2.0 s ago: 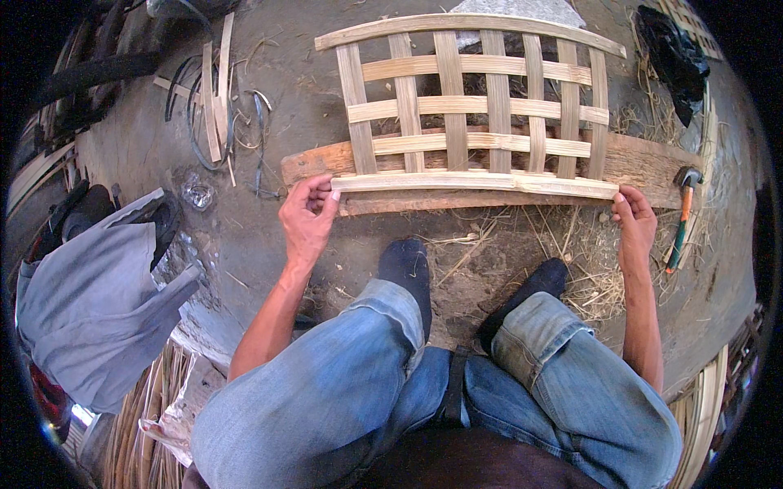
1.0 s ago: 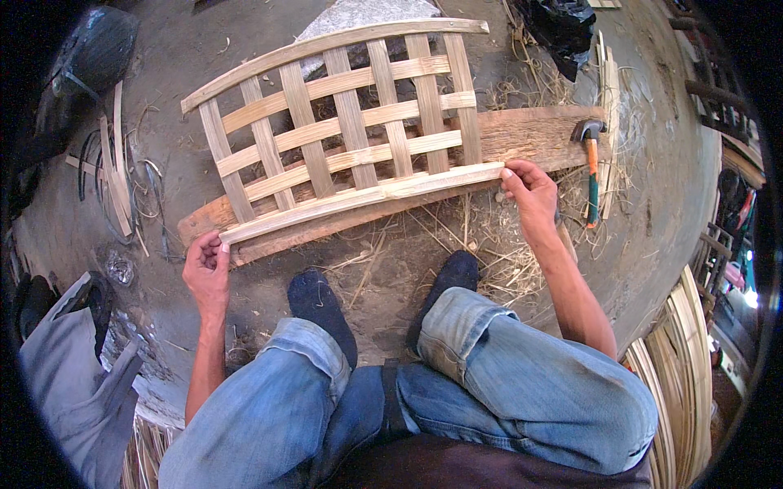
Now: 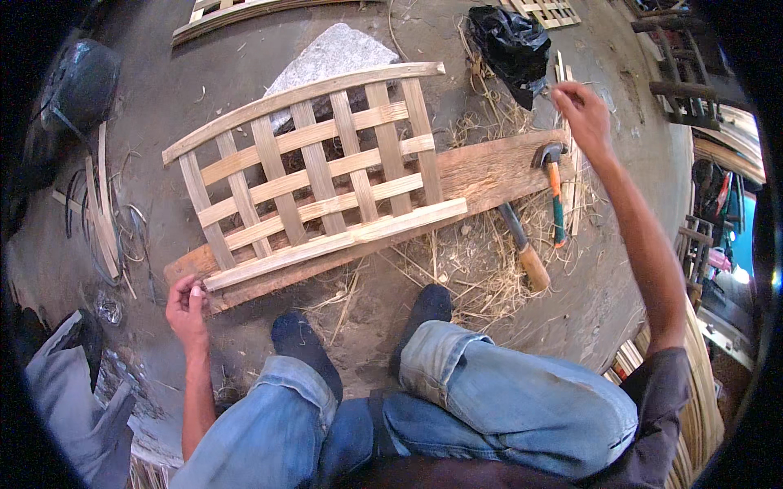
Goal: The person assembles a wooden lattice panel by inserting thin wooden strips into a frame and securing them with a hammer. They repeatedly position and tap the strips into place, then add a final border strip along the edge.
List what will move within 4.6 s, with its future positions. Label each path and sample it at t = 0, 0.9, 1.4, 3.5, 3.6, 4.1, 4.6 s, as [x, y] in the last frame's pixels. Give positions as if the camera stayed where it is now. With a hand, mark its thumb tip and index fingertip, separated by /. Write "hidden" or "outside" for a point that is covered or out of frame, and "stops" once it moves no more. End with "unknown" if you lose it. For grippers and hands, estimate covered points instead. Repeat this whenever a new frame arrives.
claw hammer with orange and green handle: [555, 191] [555, 191] [555, 191] [558, 195] [563, 194] [539, 170] [320, 297]
left hand: [194, 288]/[192, 278] [157, 302]/[154, 294] [155, 318]/[152, 309] [148, 301]/[143, 291] [144, 323]/[139, 318] [200, 371]/[191, 367] [232, 294]/[228, 282]
right hand: [555, 92]/[553, 91] [517, 49]/[519, 39] [514, 56]/[513, 43] [555, 171]/[563, 171] [554, 169]/[562, 170] [528, 152]/[534, 137] [314, 306]/[310, 294]

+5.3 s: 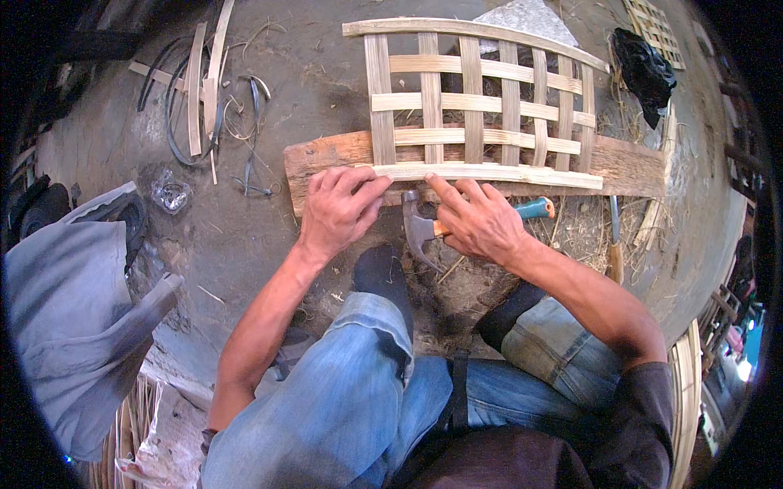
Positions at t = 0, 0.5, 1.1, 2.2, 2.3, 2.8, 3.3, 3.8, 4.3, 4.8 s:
claw hammer with orange and green handle: [465, 222] [466, 238] [458, 239] [491, 228] [490, 231] [496, 228] [483, 237] [482, 236] [485, 153] [490, 210]
left hand: [374, 203]/[386, 181] [367, 221]/[384, 188] [360, 233]/[380, 189] [384, 212]/[397, 174] [385, 210]/[398, 174] [390, 207]/[401, 174] [312, 213]/[316, 175] unknown
right hand: [453, 231]/[453, 216] [445, 236]/[448, 215] [439, 238]/[440, 210] [437, 227]/[452, 213] [429, 229]/[445, 209] [436, 231]/[448, 214] [424, 231]/[440, 211] [423, 232]/[440, 215] [457, 162]/[468, 153] [470, 202]/[461, 206]

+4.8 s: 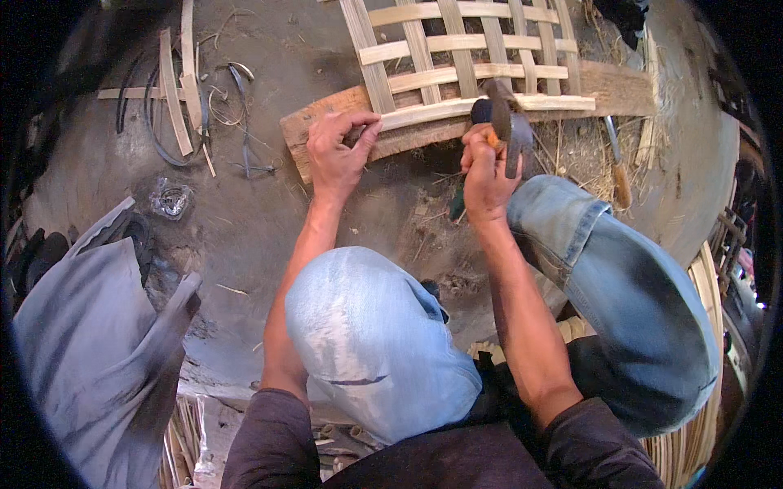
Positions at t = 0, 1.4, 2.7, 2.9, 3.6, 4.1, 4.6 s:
claw hammer with orange and green handle: [492, 144] [443, 157] [438, 170] [433, 159] [452, 179] [465, 181] [455, 169]
left hand: [378, 127]/[371, 120] [386, 126]/[381, 107] [362, 136]/[358, 123] stops
right hand: [474, 136]/[465, 141] [426, 150]/[434, 155] [434, 169]/[431, 161] [427, 160]/[428, 158] [426, 175]/[423, 168] [426, 169]/[426, 164] [427, 165]/[427, 164]

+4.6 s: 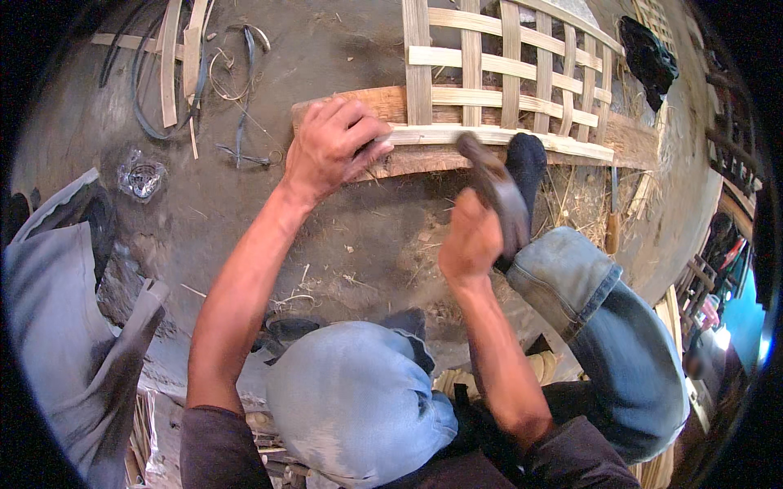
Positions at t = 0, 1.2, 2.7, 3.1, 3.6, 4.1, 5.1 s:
claw hammer with orange and green handle: [487, 205] [476, 175] [596, 230] [588, 222] stops
pale bamboo border strip: [497, 134] [494, 137] [517, 138] [531, 140] [524, 139] stops
left hand: [385, 146]/[379, 132] [383, 147]/[381, 133] [380, 141]/[379, 121] [344, 154]/[349, 131] [187, 258]/[177, 242] [214, 235]/[205, 220] [241, 226]/[238, 215]
right hand: [450, 193]/[447, 191] [451, 170]/[459, 160] [580, 229]/[583, 219] [656, 116]/[656, 114] [620, 55]/[622, 45] [601, 51]/[605, 41] [631, 47]/[638, 40]

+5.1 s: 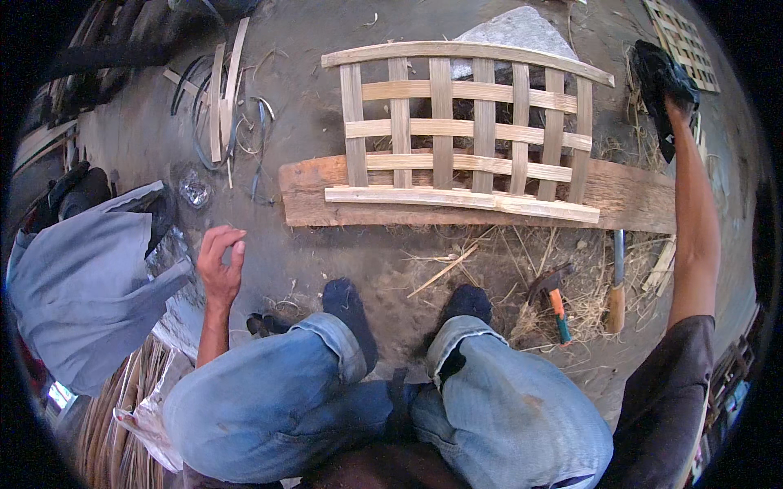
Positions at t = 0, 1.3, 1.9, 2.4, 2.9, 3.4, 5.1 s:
pale bamboo border strip: [465, 199] [465, 199] [455, 196] [448, 194] [446, 194] [444, 194] [457, 200]
left hand: [239, 242]/[239, 235] [359, 188]/[362, 182] [433, 206]/[436, 185] [436, 201]/[435, 180] [436, 199]/[436, 179] [437, 200]/[436, 181] [439, 204]/[437, 188]
right hand: [664, 82]/[672, 73] [558, 219]/[559, 201] [461, 203]/[465, 192] [458, 199]/[458, 189] [457, 197]/[458, 188] [457, 198]/[457, 190] [551, 315]/[566, 309]

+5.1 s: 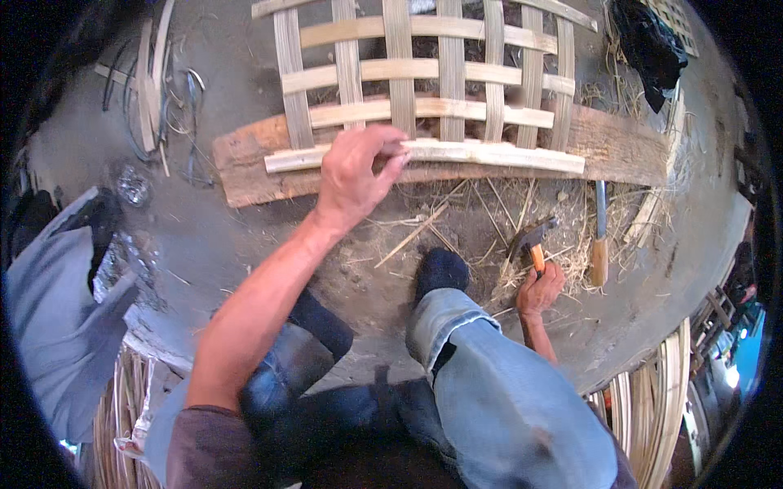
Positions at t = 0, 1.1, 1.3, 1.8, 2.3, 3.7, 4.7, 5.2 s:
claw hammer with orange and green handle: [538, 259] [540, 237] [538, 236] [556, 241] [571, 77] [440, 208] [426, 202] [430, 211]
left hand: [400, 155]/[397, 137] [410, 140]/[403, 125] [407, 143]/[401, 128] [412, 143]/[406, 130] [416, 140]/[411, 126] [398, 150]/[398, 125] [394, 152]/[391, 135] [399, 154]/[395, 134]
right hand: [530, 266]/[545, 260] [533, 246]/[545, 237] [531, 247]/[544, 237] [558, 256]/[565, 247] [535, 90]/[540, 81] [432, 201]/[446, 192] [421, 199]/[433, 190] [421, 202]/[430, 195]

